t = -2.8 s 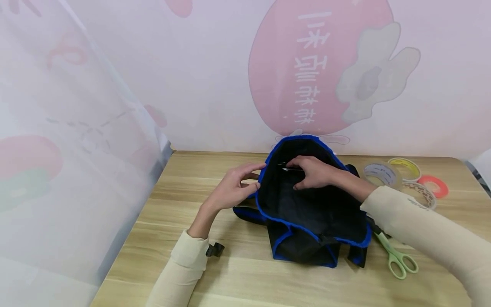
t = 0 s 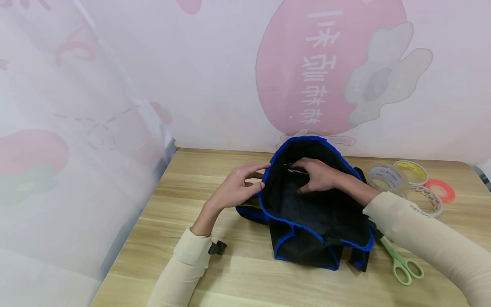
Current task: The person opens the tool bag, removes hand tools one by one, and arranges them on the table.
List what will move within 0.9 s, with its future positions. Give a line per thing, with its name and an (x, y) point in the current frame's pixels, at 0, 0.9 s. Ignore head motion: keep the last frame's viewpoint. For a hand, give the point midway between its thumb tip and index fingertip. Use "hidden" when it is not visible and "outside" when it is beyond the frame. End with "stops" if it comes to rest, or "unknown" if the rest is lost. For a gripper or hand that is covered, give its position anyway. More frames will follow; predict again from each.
silver and orange utility knife: (301, 171) (299, 183)

